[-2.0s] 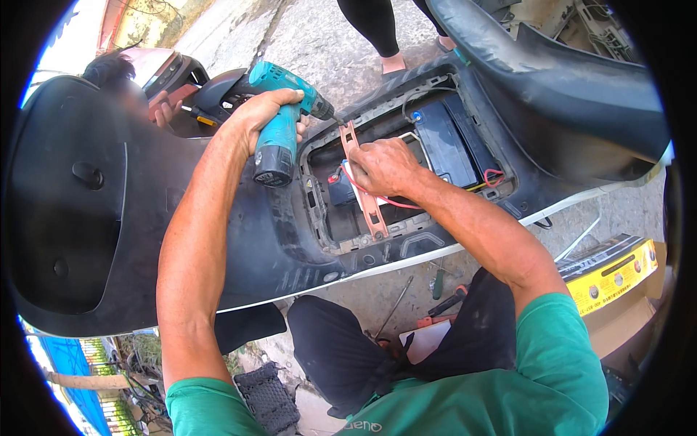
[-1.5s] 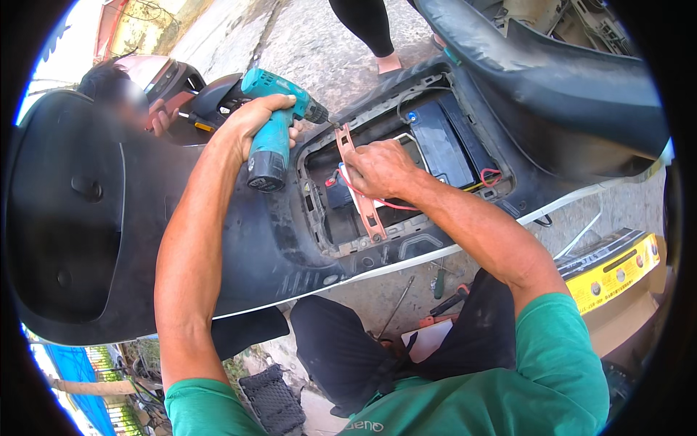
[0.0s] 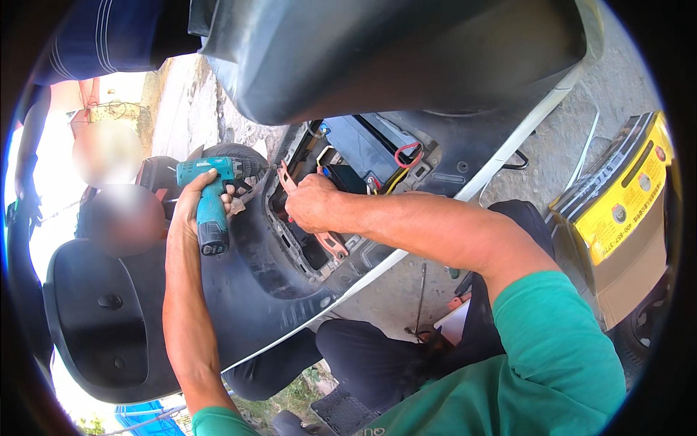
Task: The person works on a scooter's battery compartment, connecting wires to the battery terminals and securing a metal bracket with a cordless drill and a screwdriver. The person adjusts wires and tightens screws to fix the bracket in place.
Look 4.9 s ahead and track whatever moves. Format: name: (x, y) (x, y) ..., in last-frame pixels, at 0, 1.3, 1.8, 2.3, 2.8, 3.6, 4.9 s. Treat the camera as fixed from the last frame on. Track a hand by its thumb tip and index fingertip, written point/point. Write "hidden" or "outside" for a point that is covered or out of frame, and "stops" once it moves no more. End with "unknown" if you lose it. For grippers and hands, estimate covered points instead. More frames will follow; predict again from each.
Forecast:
left hand: (215, 169)/(219, 159) (211, 167)/(221, 178) (211, 166)/(222, 177) (212, 166)/(221, 178) (213, 164)/(222, 175) (215, 166)/(223, 177) (217, 166)/(227, 180)
right hand: (312, 218)/(310, 213) (297, 253)/(299, 251) stops

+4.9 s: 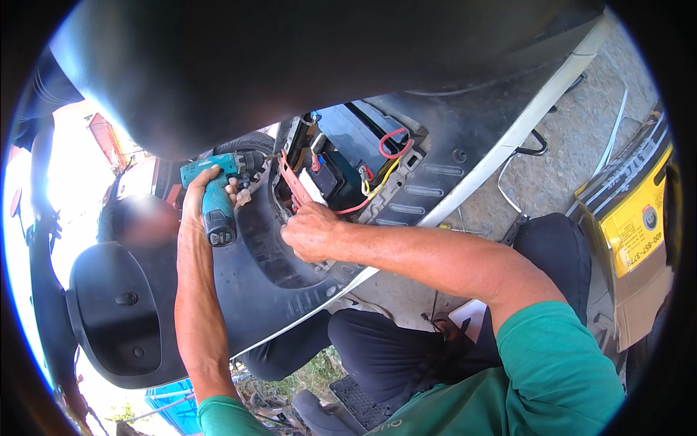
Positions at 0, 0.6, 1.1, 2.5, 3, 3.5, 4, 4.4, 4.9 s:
left hand: (216, 164)/(229, 175) (222, 157)/(234, 165) (223, 163)/(234, 165) (231, 175)/(236, 169) (231, 169)/(232, 168) (229, 168)/(232, 168) (228, 166)/(231, 164) (227, 161)/(238, 169) (227, 166)/(235, 171)

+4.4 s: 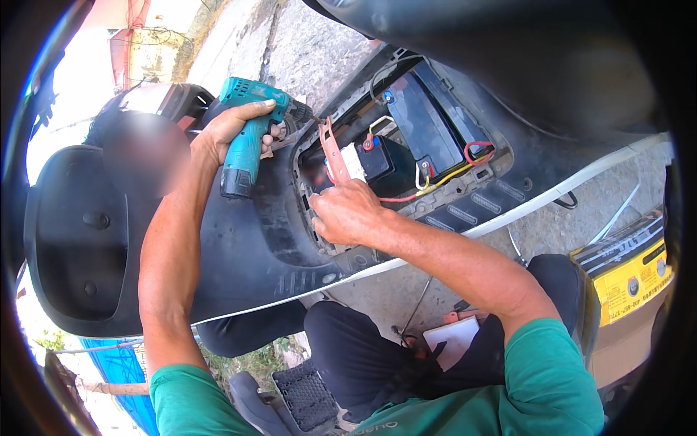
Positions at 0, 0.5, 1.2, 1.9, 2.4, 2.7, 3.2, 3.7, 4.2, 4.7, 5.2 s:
teal cordless drill: (252, 123) (248, 121) (246, 123) (244, 123) (242, 123) (242, 124) (240, 123) (240, 123) (240, 139) (293, 275) (312, 278)
copper-colored metal bracket: (340, 175) (340, 174) (341, 175) (341, 174) (341, 173) (340, 174) (339, 173) (341, 173) (340, 175) (336, 166) (365, 167)
left hand: (274, 103)/(279, 118) (270, 110)/(273, 119) (266, 108)/(268, 124) (264, 108)/(269, 118) (264, 107)/(270, 118) (260, 108)/(265, 121) (259, 107)/(264, 120) (259, 106)/(265, 118) (249, 116)/(260, 126) (287, 290)/(310, 255) (312, 296)/(334, 256)
right hand: (321, 223)/(329, 212) (321, 224)/(329, 213) (320, 222)/(329, 212) (320, 219)/(328, 214) (321, 219)/(329, 213) (320, 219)/(328, 214) (321, 220)/(328, 211) (322, 219)/(329, 210) (325, 217)/(334, 210) (332, 197)/(333, 184) (325, 118)/(332, 105)

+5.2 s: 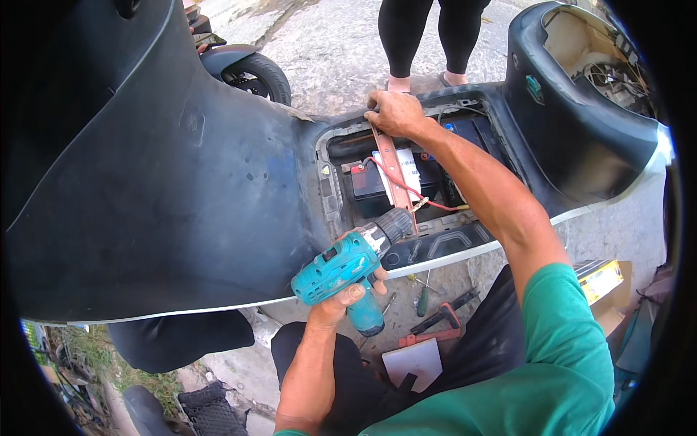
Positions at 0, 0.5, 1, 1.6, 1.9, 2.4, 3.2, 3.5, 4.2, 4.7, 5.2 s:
teal cordless drill: (346, 270) (338, 280) (338, 293) (337, 286) (341, 284) (346, 280) (347, 281) (347, 281) (371, 325) (374, 329) (362, 322)
small metal screw: hidden hidden hidden (454, 300) (403, 121) (378, 115) (382, 114) (378, 115) stops
left hand: (362, 289)/(369, 249) (346, 305)/(363, 251) (340, 327)/(361, 258) (346, 314)/(363, 252) (353, 306)/(363, 251) (362, 304)/(364, 247) (364, 303)/(365, 245) (366, 303)/(365, 245) (385, 354)/(402, 303) (390, 341)/(394, 328) (381, 331)/(381, 321)
right hand: (368, 116)/(375, 108) (386, 154)/(384, 153) (425, 323)/(427, 317) (456, 290)/(454, 298) (408, 118)/(403, 125) (379, 112)/(379, 108) (390, 113)/(385, 109) (383, 115)/(384, 110) (383, 121)/(385, 115) (385, 116)/(386, 110) (383, 117)/(380, 113)

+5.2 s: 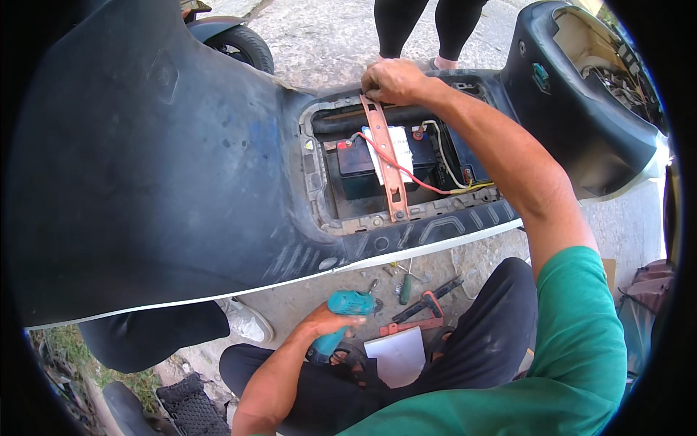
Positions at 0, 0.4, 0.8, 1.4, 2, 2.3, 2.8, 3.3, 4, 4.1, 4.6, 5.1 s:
teal cordless drill: (344, 311) (315, 301) (297, 300) (334, 297) stops
green-handled screwdriver: (406, 286) (406, 286) (406, 286) (406, 286) (406, 286) (406, 286) (406, 286) (404, 273) (426, 293) (444, 297) (382, 54) (366, 57)
copper-colored metal bracket: (386, 157) (386, 157) (386, 157) (386, 157) (357, 169) (338, 166) (340, 167) (351, 165) (378, 167) (383, 167) stops
left hand: (363, 320)/(363, 309) (333, 308)/(332, 303) (304, 290)/(305, 299) (360, 308)/(346, 304) (385, 129)/(352, 103) (364, 116)/(343, 99) (361, 118)/(344, 101) (373, 115)/(351, 99) (388, 121)/(366, 105) stops
right hand: (373, 95)/(370, 90) (375, 106)/(374, 99) (365, 106)/(371, 100) (366, 91)/(367, 88) (409, 334)/(407, 324) (401, 330)/(400, 323) (410, 317)/(408, 311) (391, 296)/(388, 292) (432, 313)/(426, 297) (460, 306)/(454, 288) (374, 35)/(395, 39) (353, 39)/(372, 40)

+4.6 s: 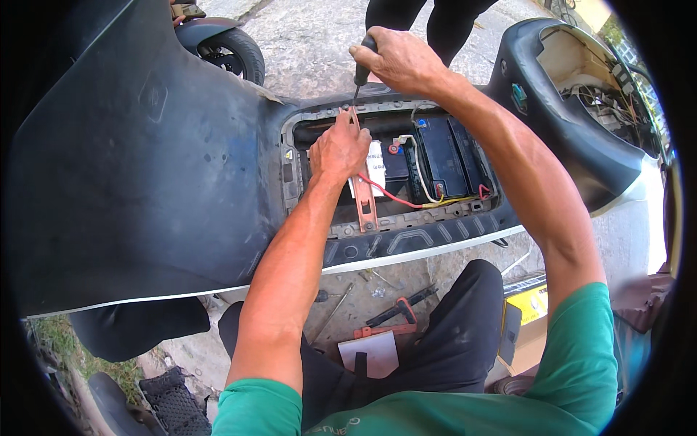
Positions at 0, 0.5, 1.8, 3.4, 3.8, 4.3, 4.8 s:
green-handled screwdriver: (362, 70) (347, 71) (347, 73) (335, 73) stops
right hand: (353, 52)/(375, 54) (334, 54)/(355, 54) (336, 61)/(353, 56) (320, 68)/(337, 57) (322, 70)/(337, 60) stops

